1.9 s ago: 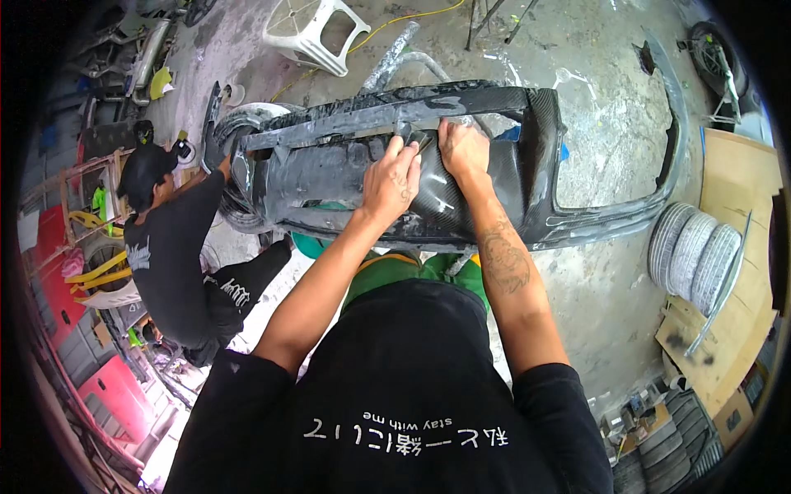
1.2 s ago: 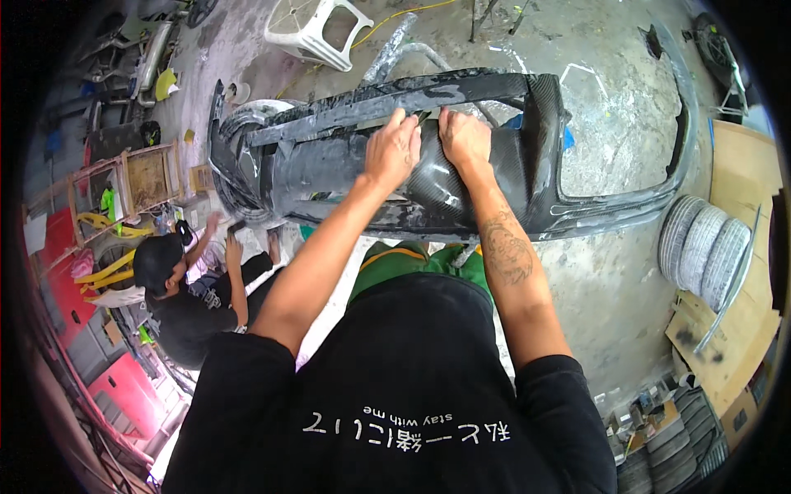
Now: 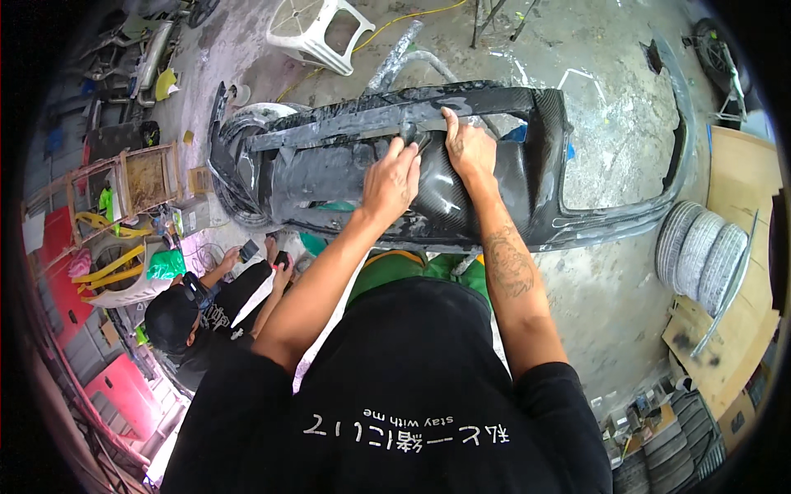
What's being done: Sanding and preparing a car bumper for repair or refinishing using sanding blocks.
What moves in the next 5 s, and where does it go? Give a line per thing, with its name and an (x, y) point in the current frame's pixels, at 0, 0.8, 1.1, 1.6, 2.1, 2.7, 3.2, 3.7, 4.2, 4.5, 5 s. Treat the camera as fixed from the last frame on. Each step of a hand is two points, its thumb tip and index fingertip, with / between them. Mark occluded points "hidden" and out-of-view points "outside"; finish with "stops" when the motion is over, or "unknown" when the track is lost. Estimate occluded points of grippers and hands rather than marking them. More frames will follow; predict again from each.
black carbon-fibre car bumper: (442, 188) (442, 188) (442, 188) (453, 160) (471, 163) (445, 168) (432, 190) (470, 200) (457, 199) (468, 198) (459, 195)
dark grey-green sandpaper sheet: (421, 143) (415, 138) hidden hidden hidden hidden (406, 161) (423, 163) (414, 163) stops
left hand: (420, 150)/(418, 142) (417, 148)/(416, 138) (398, 147)/(398, 137) (396, 136)/(392, 125) (386, 110)/(380, 101) (393, 134)/(386, 122) (407, 169)/(407, 157) (417, 173)/(415, 161) (414, 174)/(411, 156) (426, 165)/(424, 162) (420, 170)/(417, 162)
right hand: (446, 107)/(460, 137) (444, 110)/(451, 136) (481, 210)/(478, 199) (531, 239)/(508, 211) (522, 230)/(494, 210) (509, 241)/(493, 220) (506, 254)/(504, 240) (523, 263)/(505, 253) (466, 144)/(460, 107) (478, 137)/(464, 108) (474, 137)/(458, 108)

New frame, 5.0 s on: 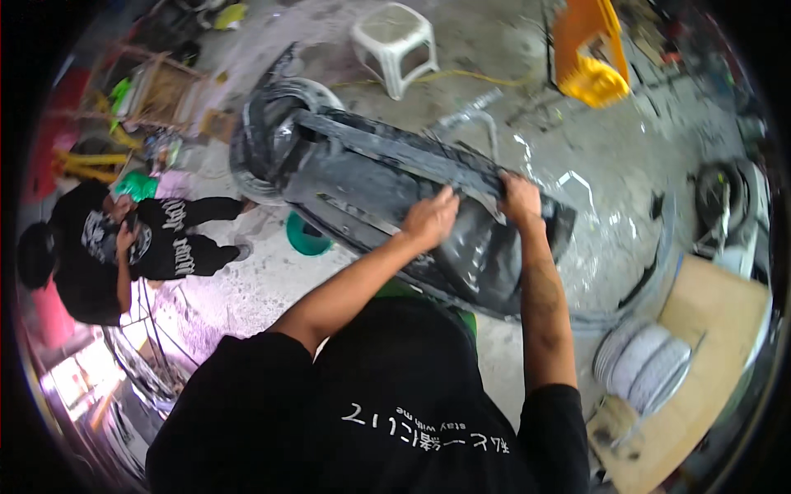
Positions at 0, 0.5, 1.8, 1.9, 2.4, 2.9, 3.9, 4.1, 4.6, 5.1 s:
narrow dark brown sanding block: hidden hidden hidden hidden (431, 262) (480, 311) (635, 344) (677, 300) (696, 222) (682, 166)
dark grey-green sandpaper sheet: (458, 197) (456, 198) (453, 205) (424, 208) (458, 247) (506, 309) (521, 422) (560, 399) (636, 336) (697, 193)
left hand: (459, 204)/(459, 197) (457, 204)/(459, 194) (446, 212)/(448, 204) (421, 214)/(422, 205) (455, 237)/(461, 240) (501, 311)/(509, 302) (640, 347)/(643, 333) (683, 300)/(683, 287) (704, 215)/(698, 211) (686, 154)/(678, 156)
right hand: (504, 198)/(502, 171) (500, 198)/(500, 176) (505, 197)/(503, 177) (500, 198)/(498, 169) (480, 257)/(490, 236) (516, 315)/(524, 316) (530, 422)/(532, 425) (530, 416)/(533, 419) (639, 330)/(643, 331) (703, 189)/(699, 185)

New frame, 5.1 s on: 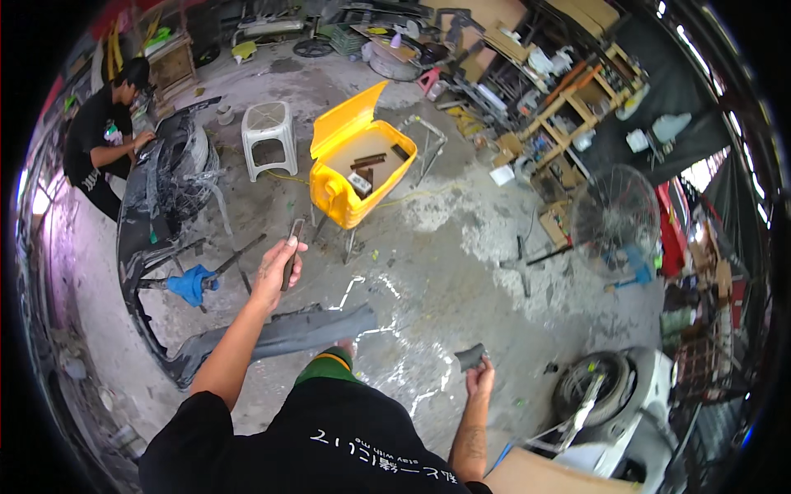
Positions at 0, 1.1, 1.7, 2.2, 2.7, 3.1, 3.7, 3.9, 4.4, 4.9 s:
narrow dark brown sanding block: (292, 254) (331, 197) (331, 173) (343, 170) (316, 165) (272, 331) (296, 492) outside (194, 483) (132, 434)
dark grey-green sandpaper sheet: (470, 357) (356, 221) (348, 181) (361, 193) (329, 169) (283, 313) (297, 473) (269, 482) (188, 455) (127, 418)
left hand: (295, 237)/(302, 246) (336, 192)/(332, 193) (337, 168)/(334, 169) (346, 164)/(342, 164) (327, 166)/(314, 164) (266, 319)/(258, 323) outside/(282, 488) outside (180, 484)/(184, 473) (121, 424)/(125, 416)
right hand: (483, 352)/(481, 348) (345, 206)/(350, 201) (342, 165)/(340, 172) (362, 170)/(361, 179) (325, 154)/(319, 159) (258, 301)/(254, 304) (290, 465)/(282, 460) (267, 469)/(262, 460) (181, 448)/(185, 449) (125, 406)/(127, 402)

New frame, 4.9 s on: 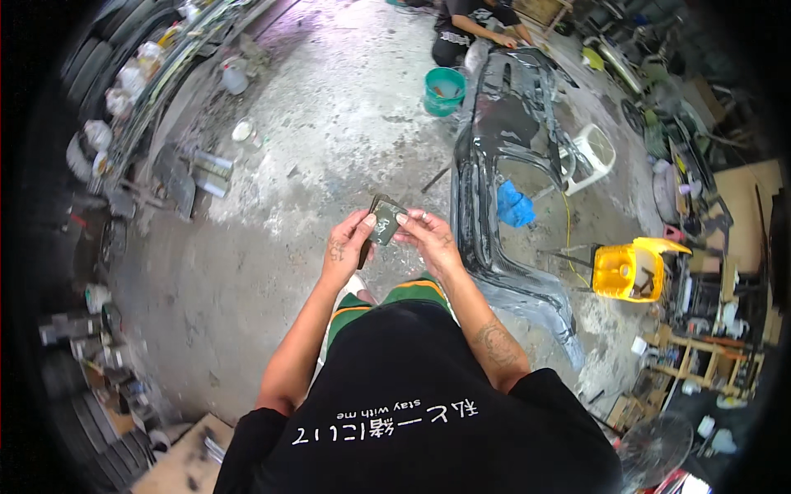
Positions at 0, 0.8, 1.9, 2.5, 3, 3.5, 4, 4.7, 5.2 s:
narrow dark brown sanding block: (367, 235) (394, 138) (446, 101) (495, 110) (514, 102) (525, 103) hidden hidden hidden
dark grey-green sandpaper sheet: (386, 220) (413, 126) (465, 116) (503, 118) (521, 109) (529, 109) (540, 132) (535, 127) (535, 125)
left hand: (374, 217)/(380, 214) (408, 112)/(409, 134) (470, 97)/(470, 116) (495, 110)/(504, 113) (516, 102)/(527, 103) (526, 98)/(536, 101) (535, 126)/(538, 129) (533, 123)/(535, 125) (533, 121)/(533, 121)
right hand: (404, 213)/(402, 210) (427, 125)/(425, 128) (464, 117)/(483, 135) (505, 116)/(506, 121) (524, 115)/(524, 114) (529, 116)/(528, 119) (533, 150)/(524, 156) stops

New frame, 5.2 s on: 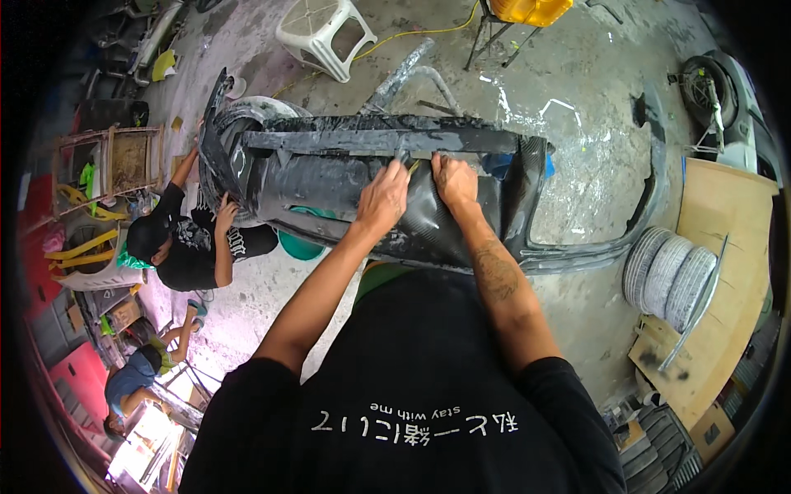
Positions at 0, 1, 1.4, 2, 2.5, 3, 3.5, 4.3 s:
left hand: (407, 174)/(404, 170) (406, 177)/(403, 172) (413, 174)/(409, 167) (417, 161)/(413, 154) (413, 166)/(407, 165) (413, 171)/(410, 163) (414, 167)/(409, 164) (410, 176)/(406, 172)

